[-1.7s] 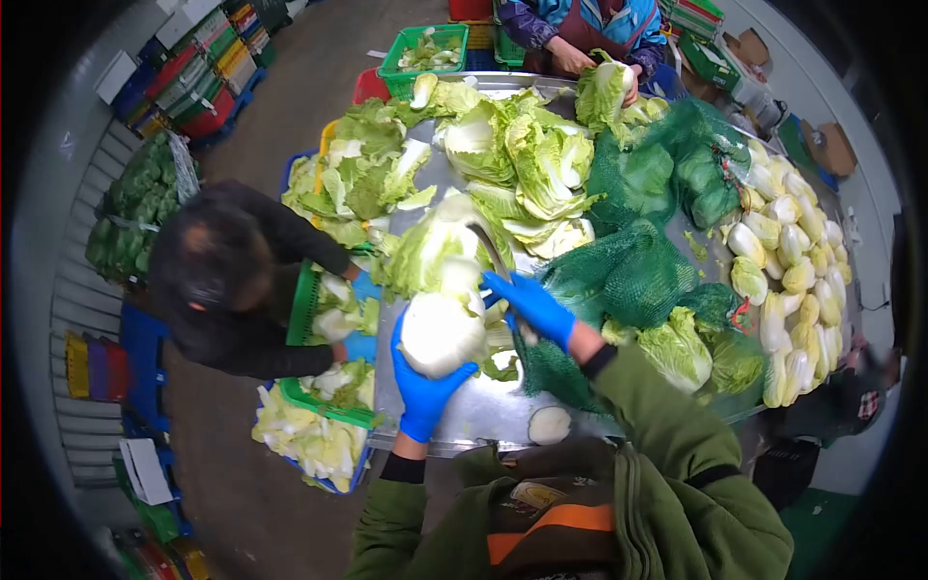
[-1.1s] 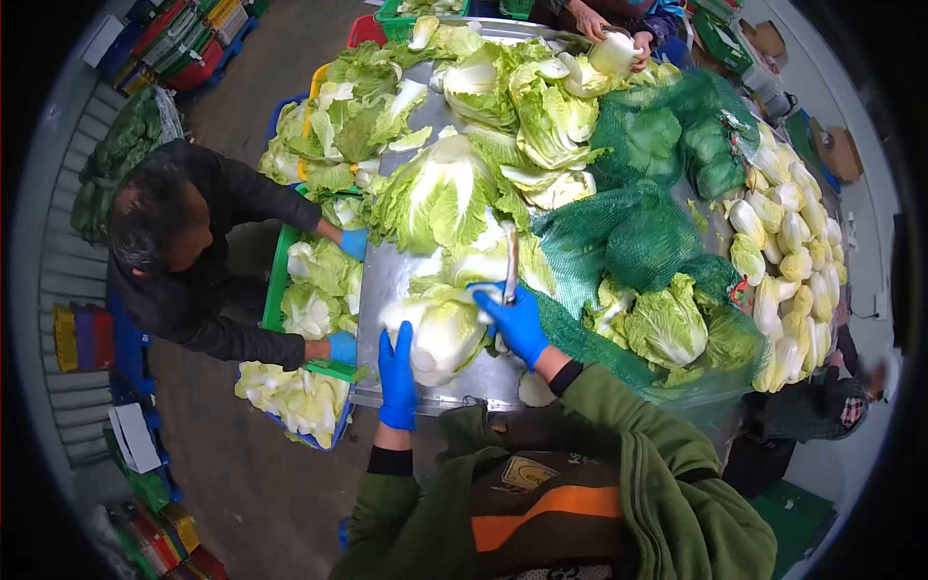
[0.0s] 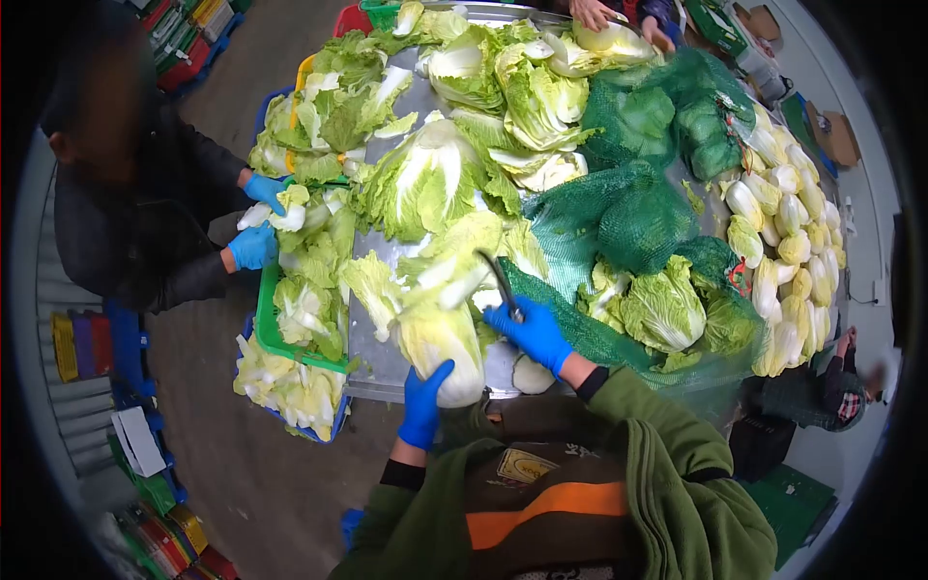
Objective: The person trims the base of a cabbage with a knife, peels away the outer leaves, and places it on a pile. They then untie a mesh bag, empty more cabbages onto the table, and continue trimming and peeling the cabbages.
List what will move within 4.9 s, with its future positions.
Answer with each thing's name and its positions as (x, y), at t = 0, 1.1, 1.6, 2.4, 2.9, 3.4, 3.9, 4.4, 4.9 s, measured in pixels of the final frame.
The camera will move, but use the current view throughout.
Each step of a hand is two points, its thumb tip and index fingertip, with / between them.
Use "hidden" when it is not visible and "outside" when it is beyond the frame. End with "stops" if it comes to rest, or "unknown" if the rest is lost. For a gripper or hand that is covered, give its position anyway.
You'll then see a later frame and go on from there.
curved knife: (502, 284) (500, 287) (470, 292) (536, 279) (520, 313) (558, 365) (544, 303) (576, 318) (567, 305)
large napa cabbage: (442, 348) (424, 318) (411, 302) (408, 315) (450, 305) (498, 284) (458, 307) (438, 314) (445, 305)
left hand: (448, 364)/(437, 347) (425, 344)/(403, 327) (428, 359)/(415, 314) (387, 354)/(426, 306) (423, 348)/(441, 305) (445, 353)/(452, 314) (461, 346)/(459, 313) (414, 352)/(454, 308) (431, 347)/(450, 311)
right hand: (487, 321)/(498, 312) (481, 317)/(497, 300) (454, 346)/(463, 314) (517, 313)/(515, 303) (500, 377)/(508, 309) (552, 327)/(529, 326) (508, 351)/(512, 314) (549, 328)/(534, 308) (537, 334)/(529, 314)

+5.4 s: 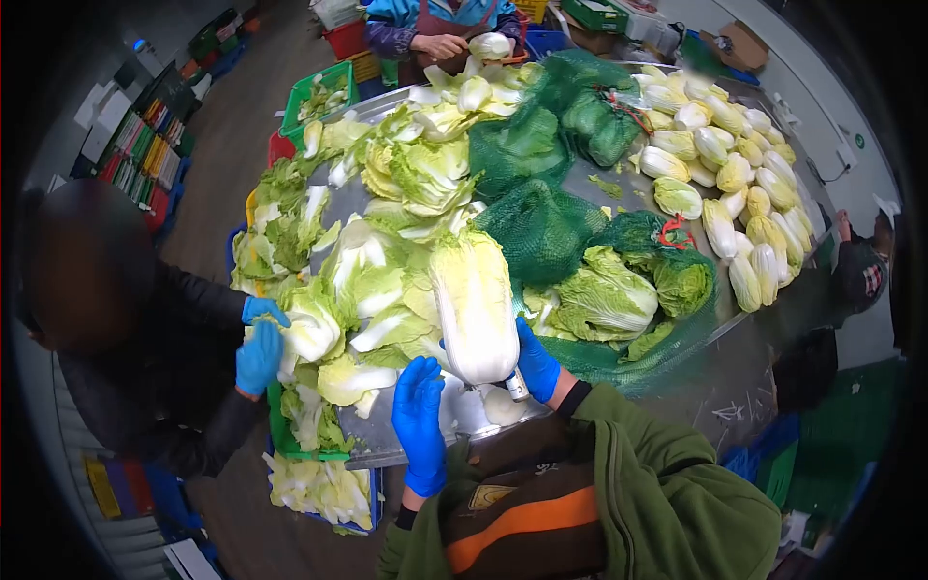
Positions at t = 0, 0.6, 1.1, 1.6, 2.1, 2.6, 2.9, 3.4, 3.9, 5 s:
curved knife: (515, 380) (561, 377) (703, 237) (784, 171) (749, 224) (747, 224) (708, 248) (454, 361) (442, 380) (430, 367)
large napa cabbage: (474, 306) (544, 299) (716, 185) (795, 152) hidden hidden hidden hidden hidden hidden
green napa cabbage: (605, 296) (605, 296) (605, 296) (605, 296) (605, 296) (615, 278) (591, 300) (408, 393) (407, 389) (406, 385)
left hand: (435, 385)/(419, 359) (519, 352)/(501, 334) (470, 327)/(465, 317) (543, 270)/(530, 267) (617, 282)/(609, 266) (632, 300)/(633, 251) (606, 325)/(573, 256) (425, 413)/(376, 380) (434, 398)/(385, 367) (441, 396)/(392, 367)
right hand: (512, 319)/(473, 325) (567, 327)/(534, 321) (726, 204)/(705, 198) (791, 159)/(788, 154) (744, 200)/(733, 198) (741, 233)/(729, 229) (700, 270)/(689, 259) (471, 381)/(457, 358) (442, 386)/(442, 380) (450, 382)/(451, 377)

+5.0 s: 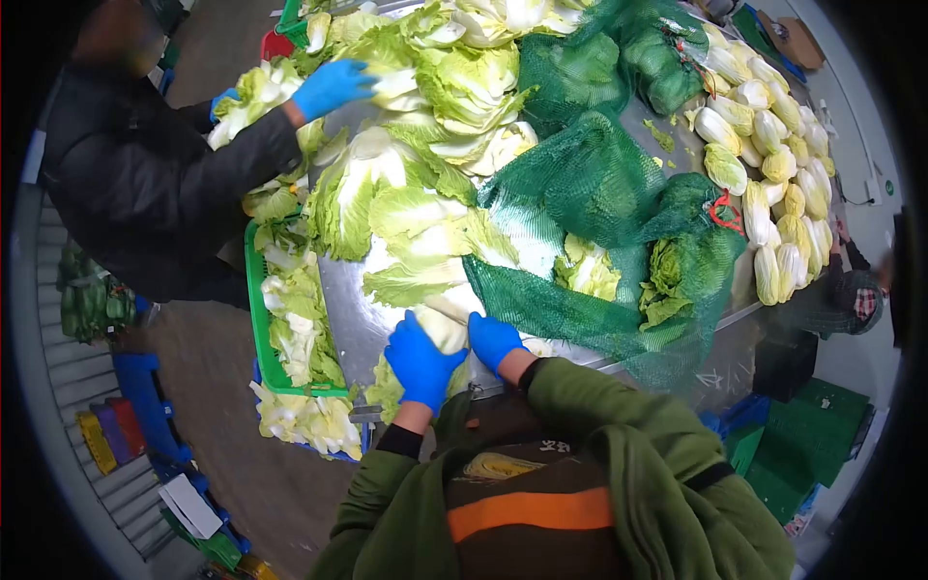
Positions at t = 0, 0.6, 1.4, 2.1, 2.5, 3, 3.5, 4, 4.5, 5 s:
curved knife: (452, 312) (502, 282) (425, 286) (457, 225) (458, 97) (454, 204) (466, 186) (550, 185) (487, 227) (454, 265)
green napa cabbage: (432, 341) (396, 313) (428, 362) (392, 290) (385, 225) (385, 225) (385, 225) (385, 225) (392, 195) (404, 282)
broad pale cabbage leaf: hidden hidden hidden hidden hidden (421, 302) (412, 307) (290, 274) hidden hidden
left hand: (467, 350)/(412, 314) (404, 338)/(359, 302) (392, 338)/(391, 331) (334, 276)/(325, 264) (294, 233)/(288, 226) (346, 271)/(315, 265) (413, 267)/(403, 248) (246, 268)/(225, 273) (413, 219)/(381, 211) (428, 300)/(415, 300)
right hand: (475, 331)/(475, 325) (501, 320)/(503, 314) (427, 322)/(439, 303) (451, 250)/(446, 227) (439, 139)/(450, 130) (449, 250)/(469, 229) (442, 236)/(428, 199) (527, 202)/(522, 205) (466, 246)/(470, 246) (444, 299)/(454, 283)

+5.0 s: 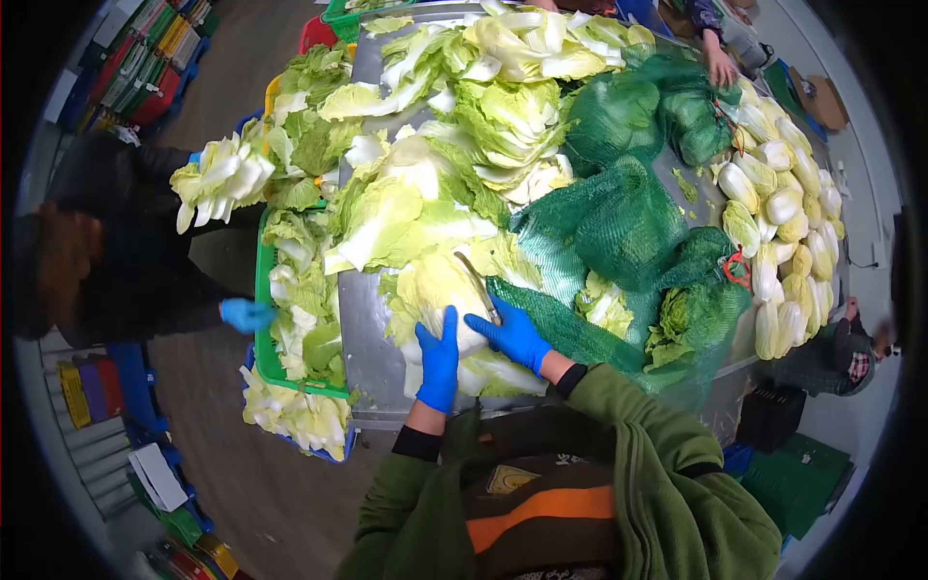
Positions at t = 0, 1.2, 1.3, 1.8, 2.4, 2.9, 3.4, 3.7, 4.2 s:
curved knife: (480, 287) (471, 318) (479, 315) (459, 321) (471, 310) (457, 310) (465, 309) stops
green napa cabbage: (442, 300) (424, 361) (422, 365) (413, 390) (386, 365) (417, 367) (407, 385) (417, 373) (425, 369)
left hand: (448, 317)/(433, 315) (444, 364)/(425, 332) (438, 364)/(422, 334) (388, 381)/(401, 334) (397, 342)/(389, 320) (405, 348)/(394, 327) (368, 347)/(395, 315) (407, 349)/(408, 324) (393, 340)/(396, 319)
right hand: (468, 319)/(476, 305) (463, 353)/(466, 353) (464, 345)/(465, 347) (452, 371)/(454, 347) (468, 345)/(489, 310) (442, 361)/(452, 340) (451, 356)/(455, 343) (446, 366)/(456, 344) (449, 352)/(457, 328)

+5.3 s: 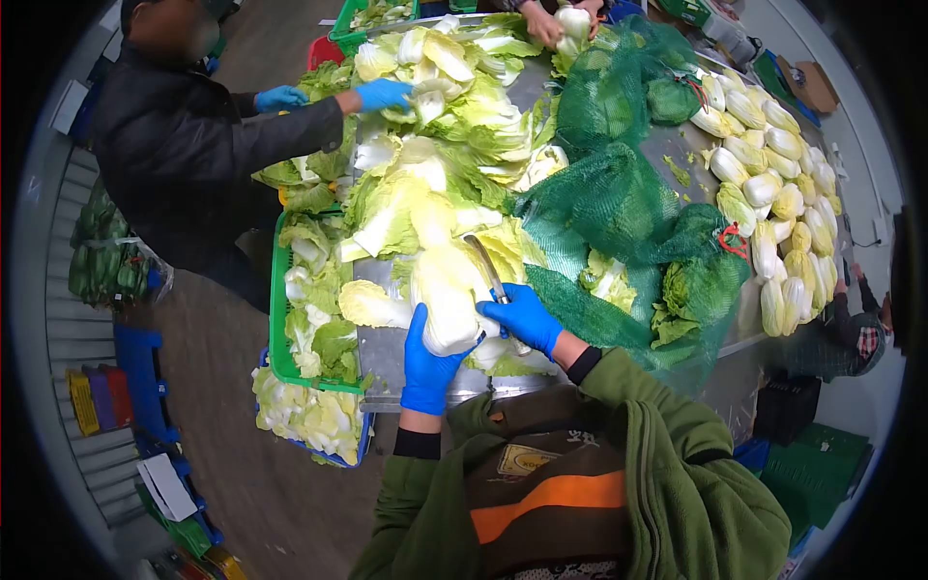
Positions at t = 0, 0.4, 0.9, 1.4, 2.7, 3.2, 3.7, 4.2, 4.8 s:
curved knife: (489, 273) (503, 255) (468, 281) (490, 269) (554, 329) (663, 342) (764, 304) (815, 279) (784, 258)
green napa cabbage: (451, 299) (410, 326) (413, 303) (424, 287) (507, 276) (662, 276) (765, 261) (818, 252) (786, 245)
left hand: (420, 311)/(448, 295) (374, 352)/(400, 322) (398, 325)/(401, 301) (397, 318)/(421, 287) (452, 352)/(445, 301) (504, 311)/(456, 271) unknown
right hand: (476, 304)/(483, 311) (488, 280)/(494, 279) (465, 342)/(466, 317) (475, 313)/(480, 301) (535, 290)/(513, 275) (686, 298)/(657, 290) unknown

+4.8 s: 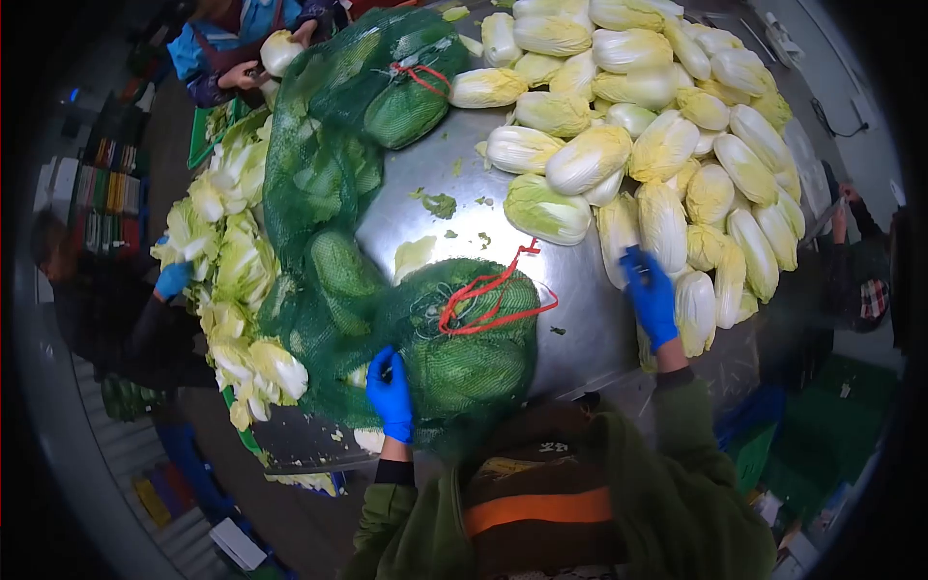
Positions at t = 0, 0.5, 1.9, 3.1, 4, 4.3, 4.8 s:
curved knife: (638, 271) (545, 288) (470, 368) (374, 306) (359, 343) (302, 362) (281, 409)
small leafy napa cabbage: hidden hidden (347, 404) (297, 406) (297, 406) (297, 406) (292, 393)
green mesh bag with red tie: (428, 345) (420, 338) (372, 366) (373, 344) (357, 352) (354, 345) (354, 345)
bunch of yellow cabbage leaves: hidden hidden hidden (267, 346) (199, 399) (214, 479) hidden
left hand: (390, 358)/(387, 351) (360, 340)/(351, 341) (293, 405)/(302, 379) (260, 384)/(244, 363) (221, 409)/(220, 397) (226, 475)/(227, 470) (283, 408)/(257, 394)
right hand: (621, 271)/(625, 254) (533, 317)/(539, 311) (446, 377)/(451, 362) (358, 298)/(367, 307) (353, 344)/(359, 346) (307, 384)/(313, 368) (290, 430)/(286, 416)

